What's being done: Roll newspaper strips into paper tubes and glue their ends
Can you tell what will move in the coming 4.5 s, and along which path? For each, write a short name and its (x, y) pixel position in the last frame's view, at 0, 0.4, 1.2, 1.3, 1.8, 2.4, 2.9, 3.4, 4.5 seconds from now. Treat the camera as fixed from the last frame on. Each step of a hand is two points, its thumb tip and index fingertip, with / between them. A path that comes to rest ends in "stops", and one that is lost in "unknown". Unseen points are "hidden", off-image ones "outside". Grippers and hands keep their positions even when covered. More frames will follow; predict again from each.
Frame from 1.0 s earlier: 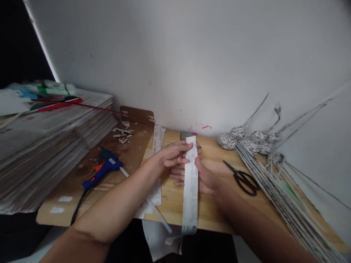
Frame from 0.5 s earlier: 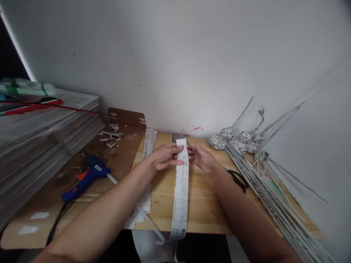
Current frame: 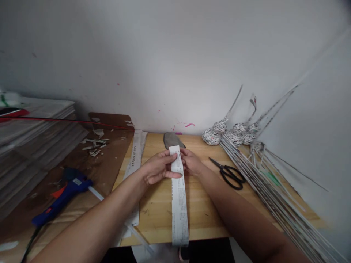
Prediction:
long newspaper strip: (179, 200) (179, 200) (172, 202) stops
gray cloth: (173, 140) (173, 140) (173, 140) (173, 140) (173, 140) (173, 140) (173, 140) (173, 140) (180, 142)
right hand: (175, 156)/(172, 150) (178, 149)/(177, 146) (178, 152)/(174, 156) (178, 153)/(173, 155) (179, 152)/(175, 154) (178, 152)/(175, 154) (178, 151)/(176, 154) (178, 152)/(177, 154) (187, 145)/(184, 145)

